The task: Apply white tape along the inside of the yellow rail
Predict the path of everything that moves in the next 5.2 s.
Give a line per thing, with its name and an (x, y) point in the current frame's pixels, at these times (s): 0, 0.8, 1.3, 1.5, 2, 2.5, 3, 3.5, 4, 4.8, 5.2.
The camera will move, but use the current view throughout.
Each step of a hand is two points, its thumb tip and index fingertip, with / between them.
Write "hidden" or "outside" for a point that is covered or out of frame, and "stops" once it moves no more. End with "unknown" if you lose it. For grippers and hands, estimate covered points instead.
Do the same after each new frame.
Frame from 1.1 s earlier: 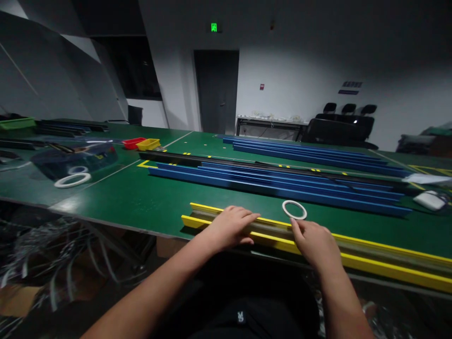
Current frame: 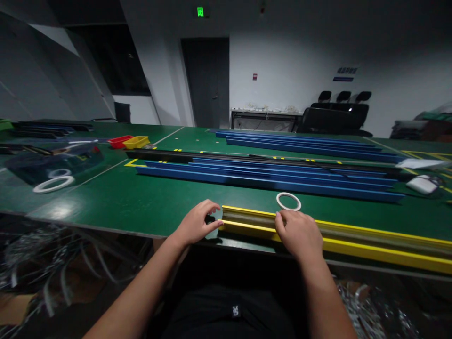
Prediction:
left hand: (224, 223)/(222, 212) (225, 227)/(223, 215) (225, 227)/(223, 216) (225, 227)/(223, 216) (226, 227)/(224, 220) (225, 228)/(225, 217) (226, 228)/(225, 220) (227, 227)/(228, 224) (235, 224)/(236, 227) (240, 230)/(243, 227) (230, 224)/(233, 221)
right hand: (278, 215)/(281, 221) (280, 214)/(282, 223) (279, 214)/(282, 222) (279, 214)/(281, 222) (279, 214)/(282, 222) (279, 214)/(282, 222) (279, 214)/(282, 222) (280, 214)/(282, 221) (279, 215)/(282, 221) (250, 225)/(248, 229) (235, 220)/(233, 220)

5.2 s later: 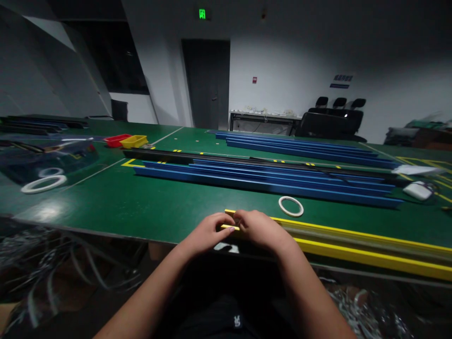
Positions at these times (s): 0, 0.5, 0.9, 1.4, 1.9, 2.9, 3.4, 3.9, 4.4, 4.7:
long yellow rail: (341, 244) (335, 244) (339, 245) (351, 246) (377, 251) (373, 252) (321, 243) (317, 242) (312, 240) (304, 240)
thin white tape backing strip: hidden hidden hidden (266, 225) (303, 231) (301, 234) (293, 228) (292, 230) (294, 231) (297, 230)
left hand: (234, 229)/(236, 226) (232, 237)/(233, 227) (233, 243)/(234, 228) (233, 240)/(234, 227) (235, 236)/(236, 227) (265, 245)/(255, 240) (214, 233)/(214, 227) (236, 231)/(233, 228) (279, 252)/(270, 234) (263, 250)/(257, 233)
right hand: (239, 225)/(236, 225) (242, 225)/(237, 230) (255, 226)/(251, 230) (284, 227)/(282, 230) (317, 216)/(314, 217) (305, 229)/(315, 236) (304, 225)/(304, 230) (308, 228)/(297, 221) (304, 227)/(302, 225) (306, 224)/(302, 228)

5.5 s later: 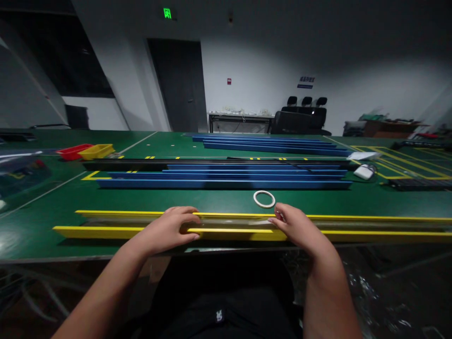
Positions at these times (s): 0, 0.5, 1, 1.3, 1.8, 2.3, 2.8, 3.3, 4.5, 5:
long yellow rail: (251, 227) (249, 227) (238, 227) (227, 226) (227, 228) (227, 227) (216, 227) (197, 227) (172, 230) (159, 230)
thin white tape backing strip: (263, 222) (265, 223) (272, 220) (267, 220) (267, 221) (272, 222) (271, 224) (269, 220) stops
left hand: (198, 237)/(201, 224) (248, 242)/(243, 227) (229, 241)/(227, 227) (201, 238)/(201, 227) (219, 237)/(220, 225) (250, 244)/(247, 228) (215, 242)/(218, 228) (192, 237)/(197, 224) (213, 239)/(212, 229) (195, 238)/(192, 231)
right hand: (271, 218)/(276, 220) (270, 218)/(275, 219) (277, 213)/(275, 215) (277, 217)/(273, 216) (274, 219)/(274, 220) (275, 223)/(278, 222) (277, 220)/(277, 221) (283, 220)/(279, 220) (280, 219)/(282, 220) (275, 219)/(278, 219)

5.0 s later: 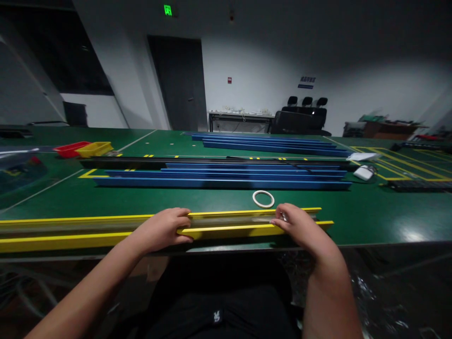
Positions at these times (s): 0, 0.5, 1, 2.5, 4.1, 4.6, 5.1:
long yellow rail: (155, 230) (156, 230) (163, 229) (153, 232) (145, 234) (138, 235) (136, 234)
thin white tape backing strip: (266, 222) (268, 220) (275, 220) (286, 223) hidden hidden hidden
left hand: (192, 238)/(190, 231) (234, 239)/(232, 223) (240, 240)/(234, 226) (247, 245)/(243, 229) (223, 246)/(224, 231) stops
right hand: (274, 219)/(276, 219) (277, 218)/(277, 217) (284, 218)/(276, 217) (298, 221)/(288, 219) (336, 214)/(340, 231) unknown

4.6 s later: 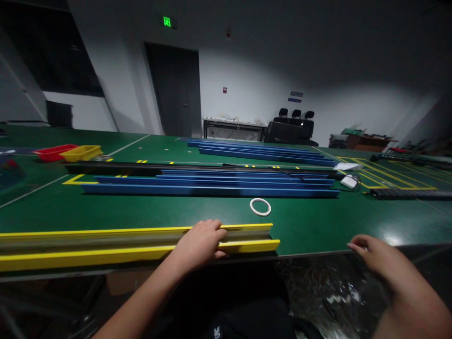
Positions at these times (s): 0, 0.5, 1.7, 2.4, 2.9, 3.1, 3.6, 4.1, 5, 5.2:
long yellow rail: (134, 247) (132, 246) (117, 248) (170, 244) (201, 243) (215, 238) (217, 238) (232, 235) (257, 232) (260, 231)
left hand: (222, 257)/(224, 240) (222, 258)/(222, 241) (200, 257)/(192, 229) (178, 255)/(179, 222) (211, 253)/(200, 228) (239, 250)/(223, 228) (175, 251)/(180, 219) (198, 249)/(192, 222) (196, 246)/(198, 213) (189, 244)/(187, 217)

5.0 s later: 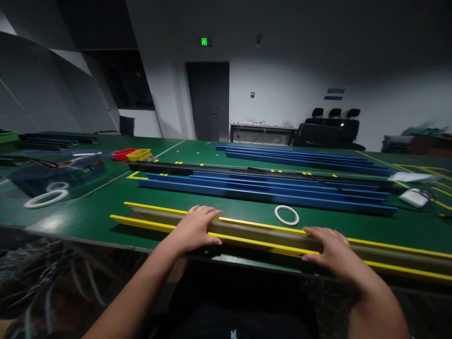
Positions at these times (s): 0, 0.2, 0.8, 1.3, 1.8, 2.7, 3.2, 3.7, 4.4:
long yellow rail: (282, 241) (286, 241) (305, 244) (305, 243) (307, 244) (333, 252) (331, 250) (346, 252) (352, 253)
left hand: (221, 244)/(224, 213) (215, 240)/(213, 216) (264, 251)/(253, 224) (257, 251)/(257, 221) (208, 238)/(206, 215) (254, 249)/(243, 223) (259, 246)/(249, 222) (225, 236)/(222, 217) (225, 239)/(223, 218)
right hand: (305, 253)/(303, 230) (310, 253)/(307, 231) (292, 250)/(292, 228) (293, 250)/(294, 229) (296, 250)/(297, 230) (302, 248)/(303, 232) (296, 248)/(299, 229) (298, 231)/(297, 229) (281, 221)/(284, 222)

